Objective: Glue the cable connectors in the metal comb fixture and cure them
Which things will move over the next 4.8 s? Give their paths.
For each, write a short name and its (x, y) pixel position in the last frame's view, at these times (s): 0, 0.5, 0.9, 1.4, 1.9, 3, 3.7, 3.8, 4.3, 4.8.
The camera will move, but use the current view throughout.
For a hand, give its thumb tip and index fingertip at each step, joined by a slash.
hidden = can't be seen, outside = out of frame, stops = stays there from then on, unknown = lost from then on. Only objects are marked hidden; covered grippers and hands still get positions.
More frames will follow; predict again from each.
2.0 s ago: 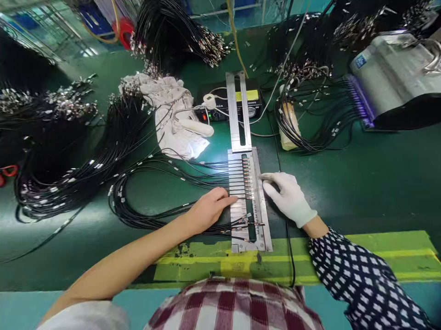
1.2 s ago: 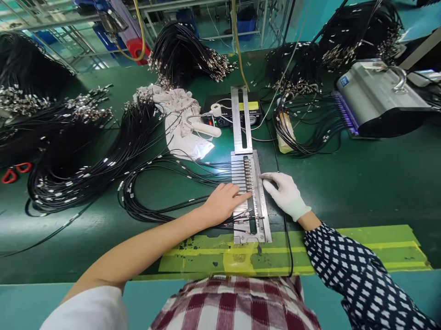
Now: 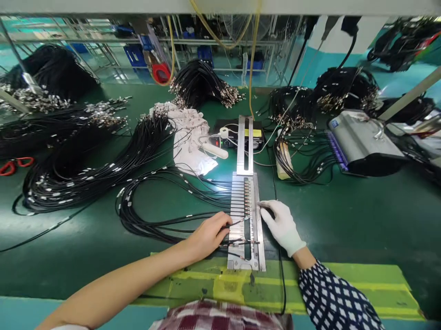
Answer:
black cable with metal connector: (224, 227) (227, 216) (229, 217) (224, 219) (223, 221) (227, 221) (218, 224) (218, 224) hidden hidden
black cable with metal connector: hidden hidden hidden hidden hidden hidden (210, 252) (211, 250) (223, 237) (225, 226)
left hand: (227, 227)/(232, 226) (231, 219)/(237, 222) (231, 221)/(238, 221) (224, 228)/(234, 221) (223, 232)/(232, 228) (226, 226)/(235, 226) (207, 254)/(208, 252) (210, 255)/(208, 250) (222, 240)/(228, 235) (226, 227)/(227, 230)
right hand: (263, 209)/(259, 206) (263, 209)/(259, 206) (263, 210)/(259, 208) (262, 213)/(258, 210) (262, 217)/(258, 213) stops

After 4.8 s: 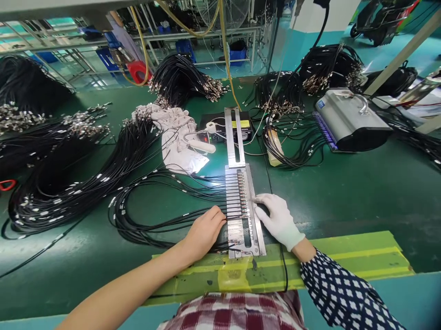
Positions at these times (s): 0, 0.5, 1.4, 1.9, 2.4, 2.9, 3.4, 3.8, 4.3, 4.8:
black cable with metal connector: hidden hidden hidden hidden (197, 250) (161, 205) (222, 224) (225, 223) (221, 226) (216, 226)
left hand: (223, 219)/(225, 222) (220, 221)/(227, 221) (226, 224)/(233, 222) (221, 227)/(232, 221) (197, 252)/(201, 252) (170, 208)/(172, 206) (225, 228)/(233, 225) (228, 225)/(236, 225) (221, 231)/(232, 226) (213, 248)/(215, 253)

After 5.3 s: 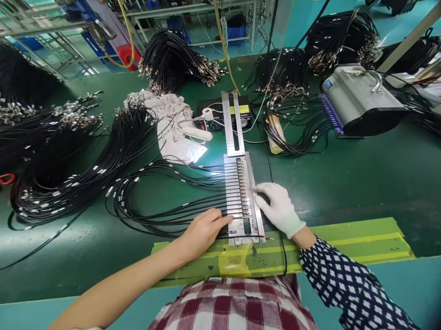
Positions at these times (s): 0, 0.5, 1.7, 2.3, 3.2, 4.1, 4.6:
black cable with metal connector: hidden hidden hidden (212, 237) (223, 224) stops
left hand: (222, 221)/(231, 218) (222, 222)/(234, 219) (234, 221)/(243, 216) (209, 239)/(211, 239) (226, 224)/(235, 223) (219, 230)/(233, 222) (227, 239)/(234, 238)

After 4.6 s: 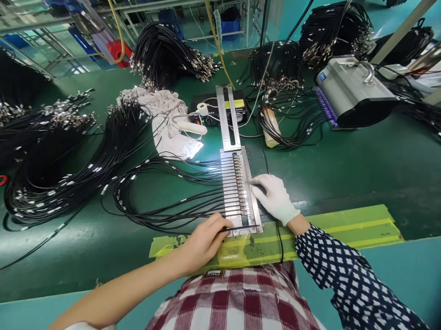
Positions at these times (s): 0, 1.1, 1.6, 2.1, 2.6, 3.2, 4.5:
slotted metal fixture lid: (228, 117) (228, 117) (228, 117) (228, 117) (228, 117) (228, 117) (234, 180)
black cable with metal connector: (225, 229) (224, 220) (224, 220) (223, 221) (224, 220) (224, 222) (209, 226)
left hand: (225, 230)/(232, 229) (224, 225)/(232, 220) (223, 225)/(233, 220) (220, 227)/(232, 221) (236, 227)/(244, 221) (231, 223)/(239, 220) (217, 166)/(219, 158)
right hand: (254, 187)/(250, 184) (254, 187)/(250, 185) (254, 187)/(250, 185) (253, 186)/(250, 185) (253, 187)/(250, 185) (255, 187)/(251, 184) (243, 212)/(245, 207)

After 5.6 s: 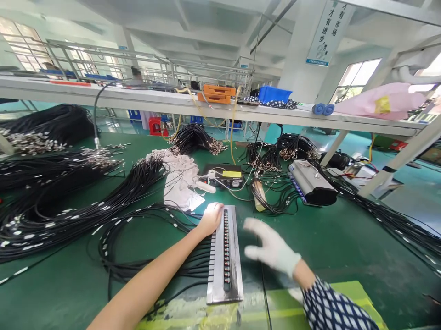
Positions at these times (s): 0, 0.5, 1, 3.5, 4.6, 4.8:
glue dispenser syringe pen: hidden hidden hidden (306, 217) (264, 207) (268, 213)
plastic-wrapped wooden block: (259, 195) (259, 195) (260, 184) (279, 196) stops
small bunch of black cables: (271, 208) (284, 176) (299, 203) hidden hidden hidden
left hand: (221, 210)/(225, 205) (220, 209)/(225, 206) (270, 199)/(260, 184) (240, 213)/(240, 211) (216, 244)/(220, 207) (218, 249)/(222, 209)
right hand: (245, 272)/(237, 241) (284, 184)/(281, 189) (314, 200)/(308, 203) (297, 214)/(297, 207) (259, 201)/(256, 201) (263, 207)/(259, 208)

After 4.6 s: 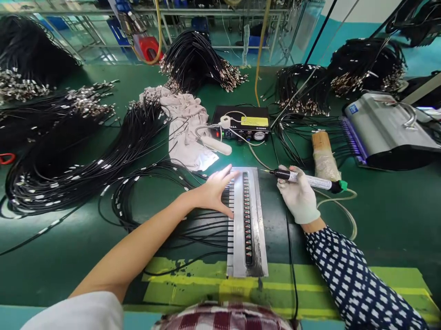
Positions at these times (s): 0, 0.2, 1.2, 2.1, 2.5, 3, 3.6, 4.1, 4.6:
slotted metal fixture lid: (247, 220) (247, 220) (253, 225) (251, 141) (250, 137) stops
glue dispenser syringe pen: (307, 180) (313, 190) (326, 195) (323, 191) (308, 190) (293, 195) stops
left hand: (235, 218)/(239, 172) (237, 223)/(241, 174) (250, 292)/(262, 279) (262, 96)/(257, 92) (242, 202)/(247, 193) (238, 203)/(245, 185) stops
right hand: (301, 171)/(294, 169) (307, 182)/(298, 179) (319, 185)/(310, 182) (314, 183)/(307, 180) (280, 183)/(279, 180) (268, 188)/(268, 183) stops

